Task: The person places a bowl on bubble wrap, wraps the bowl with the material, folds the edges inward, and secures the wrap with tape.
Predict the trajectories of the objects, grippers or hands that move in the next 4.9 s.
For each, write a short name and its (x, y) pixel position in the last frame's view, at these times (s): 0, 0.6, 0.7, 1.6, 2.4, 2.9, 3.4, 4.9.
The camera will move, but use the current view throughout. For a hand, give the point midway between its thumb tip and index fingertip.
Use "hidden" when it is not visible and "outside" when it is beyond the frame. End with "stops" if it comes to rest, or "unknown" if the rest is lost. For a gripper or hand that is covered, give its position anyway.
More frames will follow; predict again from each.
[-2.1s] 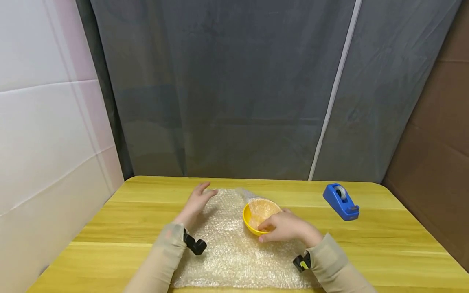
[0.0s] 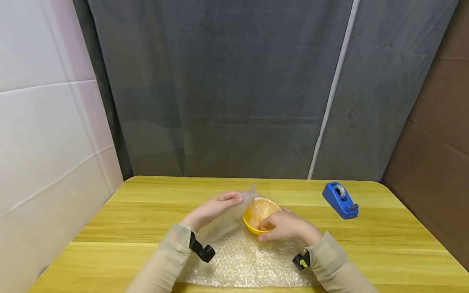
left hand: (236, 199) (239, 203) (240, 204) (249, 227) (247, 221) (245, 216) (194, 214) (208, 241)

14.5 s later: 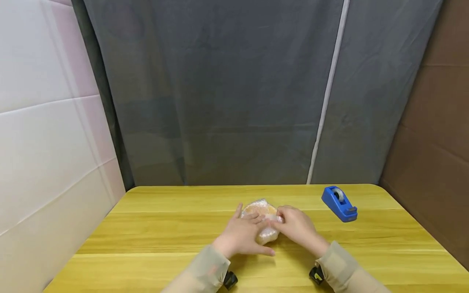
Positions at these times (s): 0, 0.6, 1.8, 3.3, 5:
yellow plastic bowl: (261, 222) (262, 222) (257, 223) (250, 219) (254, 219)
clear bubble wrap sheet: (262, 221) (263, 221) (257, 220) (250, 217) (254, 218)
left hand: (263, 234) (264, 234) (246, 240) (249, 234) (243, 238)
right hand: (262, 221) (262, 230) (255, 236) (251, 230) (252, 229)

